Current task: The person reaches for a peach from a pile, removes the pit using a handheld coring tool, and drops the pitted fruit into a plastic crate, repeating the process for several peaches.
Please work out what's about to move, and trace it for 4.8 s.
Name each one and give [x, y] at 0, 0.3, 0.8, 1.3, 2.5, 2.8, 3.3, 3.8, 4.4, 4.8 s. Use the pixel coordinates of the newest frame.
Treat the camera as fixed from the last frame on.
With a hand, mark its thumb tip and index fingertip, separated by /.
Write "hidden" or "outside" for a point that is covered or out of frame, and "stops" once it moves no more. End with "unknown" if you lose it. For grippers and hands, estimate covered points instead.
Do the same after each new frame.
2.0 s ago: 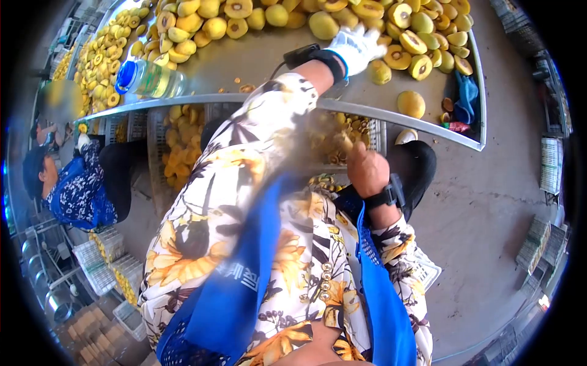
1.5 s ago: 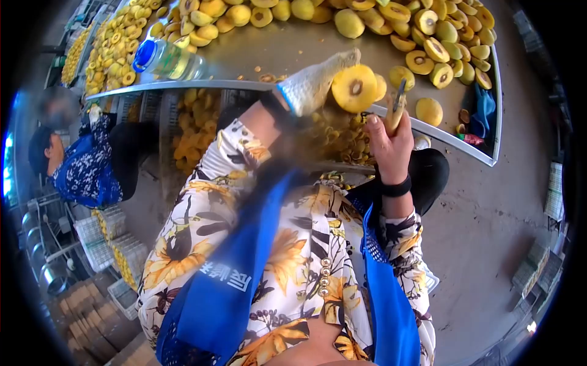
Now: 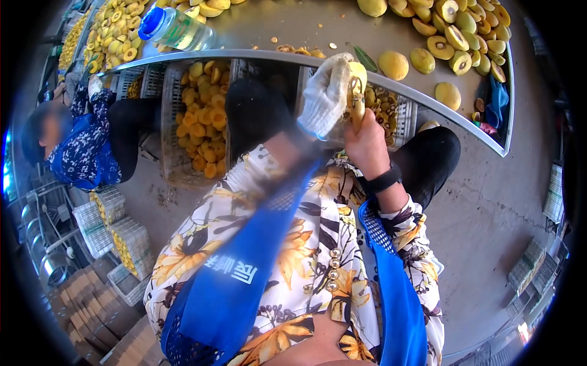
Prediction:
wooden-handled coring tool: [357, 103] [350, 106] [350, 100] [335, 106] [356, 106] [362, 108] [408, 129] [397, 83] [359, 107] [352, 123]
yellow peach half: [355, 79] [350, 84] [342, 81] [344, 85] [311, 73] [216, 94] hidden hidden hidden hidden
yellow peach half: [393, 65] [393, 65] [393, 65] [393, 65] [393, 65] [393, 65] [381, 76] [367, 90] [347, 88] [343, 100]
left hand: [350, 74]/[351, 62] [353, 84]/[357, 65] [316, 44]/[351, 63] [336, 57]/[347, 61] [306, 77]/[298, 59] [215, 82]/[201, 75] [409, 76]/[404, 62] [366, 57]/[378, 77] [355, 95]/[354, 67] [346, 71]/[361, 84]
right hand: [347, 125]/[356, 118] [342, 127]/[347, 117] [338, 123]/[334, 117] [323, 128]/[321, 121] [340, 122]/[339, 119] [349, 124]/[351, 120] [390, 138]/[390, 136] [381, 94]/[388, 86] [350, 124]/[359, 120] [350, 139]/[357, 130]

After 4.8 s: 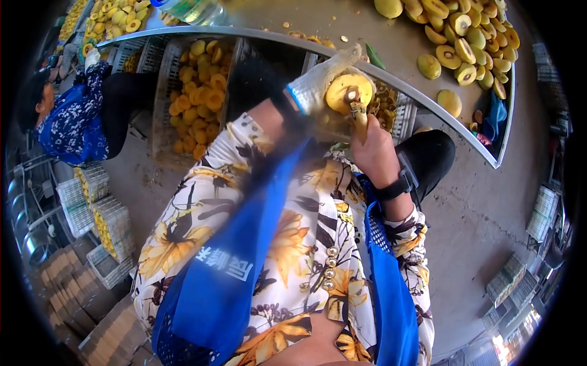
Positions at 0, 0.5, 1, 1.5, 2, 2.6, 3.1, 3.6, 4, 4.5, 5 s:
wooden-handled coring tool: [358, 115] [355, 104] [350, 109] [348, 104] [340, 105] [347, 112] [365, 117] [396, 117] [416, 135] [383, 96] [372, 101]
yellow peach half: [349, 92] [363, 80] [360, 90] [363, 85] [355, 80] [274, 52] hidden hidden hidden hidden hidden
greenish-yellow peach half: [428, 66] [428, 66] [428, 66] [428, 66] [428, 66] [428, 66] [428, 66] [428, 66] [410, 66] [373, 68] [375, 76]
left hand: [360, 63]/[372, 78] [357, 71]/[359, 57] [370, 64]/[370, 72] [360, 55]/[366, 67] [350, 54]/[357, 62] [280, 61]/[267, 40] [340, 95]/[343, 93] [408, 68]/[403, 54] [438, 72]/[434, 62] [374, 56]/[380, 46] [381, 69]/[379, 57]
right hand: [354, 131]/[361, 123] [339, 121]/[340, 120] [332, 122]/[332, 120] [333, 127]/[331, 121] [326, 127]/[322, 121] [342, 132]/[339, 128] [357, 146]/[349, 139] [380, 122]/[379, 121] [398, 137]/[397, 135] [372, 111]/[380, 110] [359, 117]/[368, 115]

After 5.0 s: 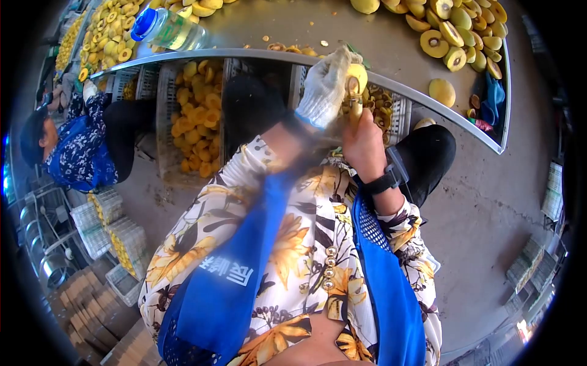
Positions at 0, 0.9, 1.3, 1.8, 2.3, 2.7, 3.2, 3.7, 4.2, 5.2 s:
wooden-handled coring tool: [355, 104] [352, 102] [343, 105] [339, 101] [364, 94] [316, 107] [325, 124] [434, 74] [420, 51] [340, 86]
greenish-yellow peach half: [355, 79] [354, 78] [351, 84] [347, 81] [305, 62] [321, 77] [290, 59] hidden hidden hidden
yellow peach half: [442, 92] [442, 92] [442, 92] [442, 92] [442, 92] [442, 92] [442, 92] [420, 82] [377, 66] [334, 64]
left hand: [357, 71]/[355, 58] [354, 55]/[361, 55] [351, 63]/[355, 65] [340, 50]/[356, 66] [317, 67]/[311, 49] [298, 41]/[328, 56] [261, 42]/[287, 44] [172, 97]/[175, 94] [352, 74]/[353, 54] [332, 67]/[326, 46]
right hand: [343, 123]/[353, 119] [338, 119]/[339, 112] [328, 129]/[328, 124] [328, 130]/[325, 121] [343, 111]/[344, 110] [309, 131]/[311, 129] [330, 139]/[326, 131] [432, 86]/[444, 85] [394, 77]/[381, 47] [330, 105]/[341, 100]

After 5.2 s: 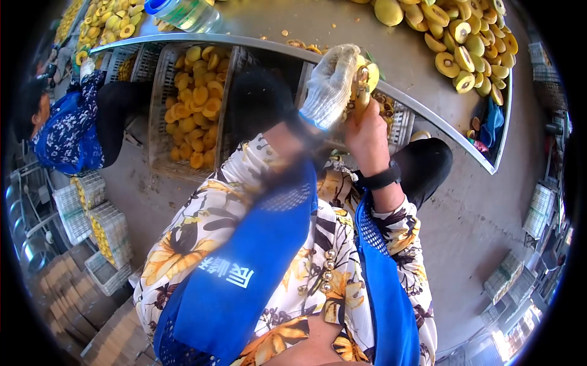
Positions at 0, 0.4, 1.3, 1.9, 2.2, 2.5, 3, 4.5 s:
wooden-handled coring tool: [362, 96] [353, 97] [340, 96] [356, 72] [338, 77] [355, 108] [376, 126] [365, 91]
yellow peach half: [365, 75] [344, 74] [347, 76] [333, 79] [262, 74] hidden hidden hidden
yellow peach half: [388, 11] [388, 11] [388, 11] [388, 11] [388, 11] [388, 11] hidden [358, 73]
left hand: [361, 77]/[358, 55] [348, 62]/[353, 53] [327, 49]/[344, 58] [319, 68]/[326, 63] [256, 66]/[259, 60] [210, 43]/[195, 39] [405, 21]/[383, 1] [347, 50]/[366, 59]
right hand: [350, 113]/[360, 110] [340, 113]/[344, 110] [328, 128]/[326, 120] [340, 84]/[350, 84] [331, 94]/[343, 100] [342, 117]/[351, 116] [371, 133]/[382, 127] [355, 114]/[364, 111]

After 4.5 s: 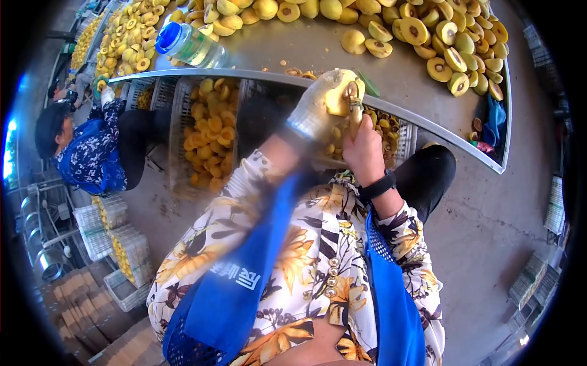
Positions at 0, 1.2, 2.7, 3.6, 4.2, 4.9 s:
wooden-handled coring tool: [355, 109] [369, 98] [358, 120] [341, 121] [337, 126] [326, 125]
yellow peach half: [345, 92] [346, 114] [346, 96] [349, 96] [342, 98] [335, 102]
left hand: [331, 73]/[352, 79] [347, 92]/[359, 93] [332, 67]/[358, 80] [340, 73]/[341, 76] [338, 71]/[341, 79] [321, 75]/[335, 82]
right hand: [348, 131]/[356, 127] [361, 117]/[366, 107] [346, 138]/[347, 134] [331, 138]/[332, 136] [325, 140]/[333, 133] [316, 142]/[318, 141]

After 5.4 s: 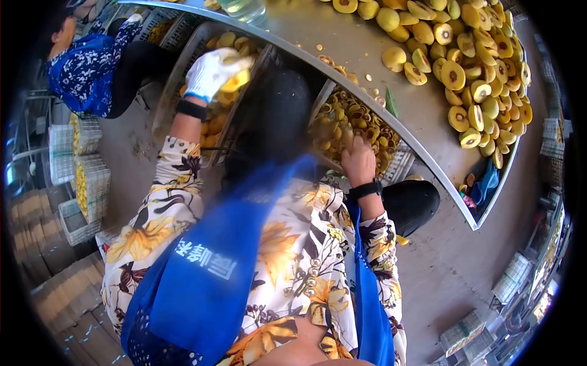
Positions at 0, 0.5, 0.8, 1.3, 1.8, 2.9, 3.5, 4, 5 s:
wooden-handled coring tool: [349, 140] [366, 152] [411, 137] [394, 118] [389, 115] [351, 129] [343, 131] [346, 130] [330, 127]
yellow peach half: [394, 59] [391, 65] [388, 71] [359, 103] [357, 103] [363, 108] [359, 113] [360, 113] [348, 109]
left hand: [250, 64]/[237, 50] [404, 72]/[405, 55] [396, 58]/[395, 70] [361, 87]/[371, 93] [357, 98]/[364, 89] [365, 96]/[368, 91] [364, 89]/[365, 98] [366, 93]/[368, 99] [345, 86]/[351, 101]
right hand: [346, 148]/[352, 138] [362, 163]/[369, 159] [386, 138]/[399, 133] [377, 118]/[376, 120] [368, 124]/[383, 125] [338, 139]/[338, 140] [328, 137]/[331, 136] [330, 148]/[330, 143] [321, 142]/[317, 139]

